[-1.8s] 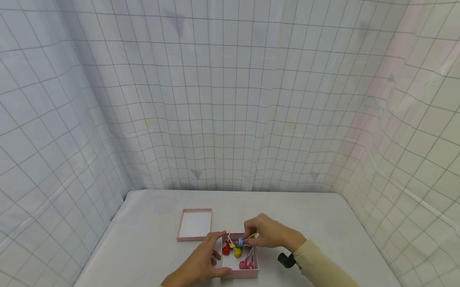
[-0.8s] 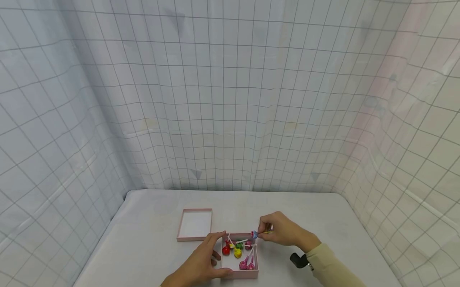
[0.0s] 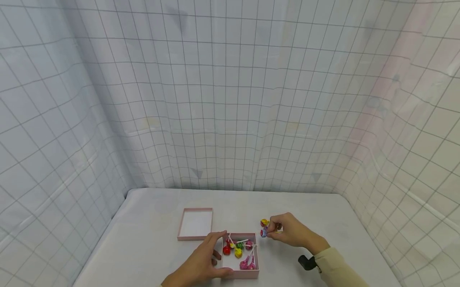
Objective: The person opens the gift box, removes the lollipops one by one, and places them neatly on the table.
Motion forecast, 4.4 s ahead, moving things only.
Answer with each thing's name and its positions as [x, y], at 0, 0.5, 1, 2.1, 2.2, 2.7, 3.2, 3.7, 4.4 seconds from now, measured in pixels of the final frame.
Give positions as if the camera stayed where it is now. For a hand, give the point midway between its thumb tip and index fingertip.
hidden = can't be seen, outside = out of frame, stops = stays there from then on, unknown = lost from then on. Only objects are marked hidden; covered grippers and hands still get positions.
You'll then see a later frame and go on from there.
right hand: [262, 235] [264, 237] [265, 239] [265, 238] [265, 238] [265, 238] [265, 233] [258, 232] [245, 238]

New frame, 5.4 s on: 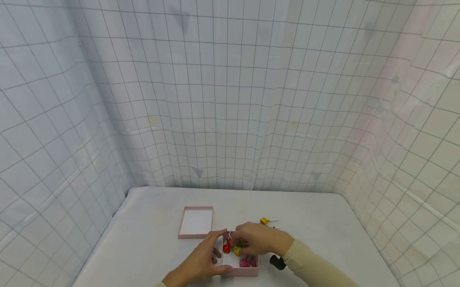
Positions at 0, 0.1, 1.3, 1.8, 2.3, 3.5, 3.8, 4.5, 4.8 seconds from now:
yellow lollipop: [238, 250] [238, 250] [237, 253] [239, 250] [242, 244] [254, 240] [256, 240] [263, 238] [266, 239]
right hand: [229, 250] [228, 251] [227, 255] [230, 251] [234, 244] [243, 242] [246, 241] [253, 240] [256, 241]

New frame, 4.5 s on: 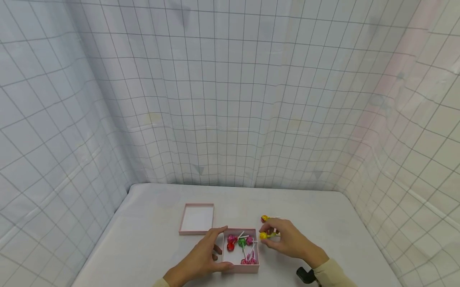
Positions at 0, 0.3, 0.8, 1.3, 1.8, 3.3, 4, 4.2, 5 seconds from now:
right hand: [253, 237] [256, 239] [258, 241] [261, 241] [261, 242] [264, 243] [264, 240] [262, 238] [243, 235]

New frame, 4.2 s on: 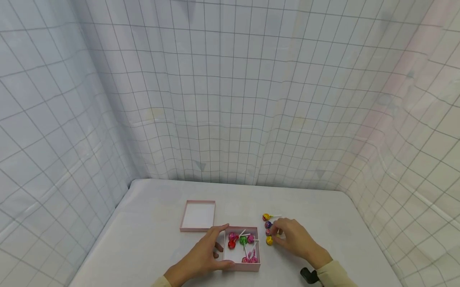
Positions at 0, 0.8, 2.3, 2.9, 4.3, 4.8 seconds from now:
red lollipop: [231, 244] [231, 244] [230, 251] [236, 252] [243, 241] [247, 238]
right hand: [264, 236] [245, 233] [225, 253] [226, 253] [233, 241] [236, 239]

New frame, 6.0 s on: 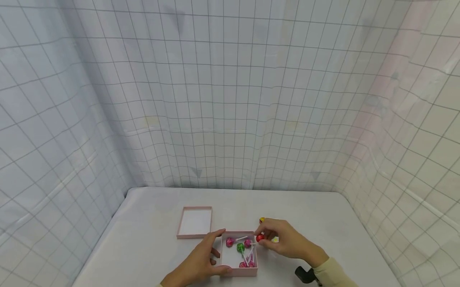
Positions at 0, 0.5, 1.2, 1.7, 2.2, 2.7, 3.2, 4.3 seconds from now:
red lollipop: [260, 238] [265, 239] [269, 243] [272, 246] [272, 249] [271, 250] [268, 248] [267, 249]
right hand: [249, 239] [256, 242] [259, 244] [261, 248] [262, 251] [261, 252] stops

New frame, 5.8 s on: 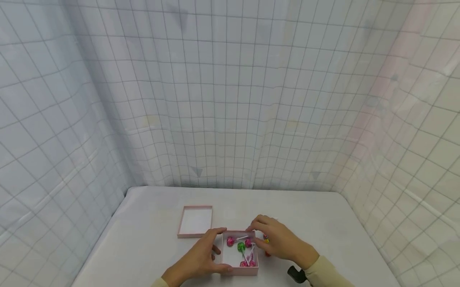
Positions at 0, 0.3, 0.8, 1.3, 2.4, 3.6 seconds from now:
pink lollipop: [231, 241] [231, 241] [231, 241] [230, 243] [231, 251] [247, 232]
right hand: [243, 236] [231, 239] [225, 240] [222, 248] [221, 252] [237, 235]

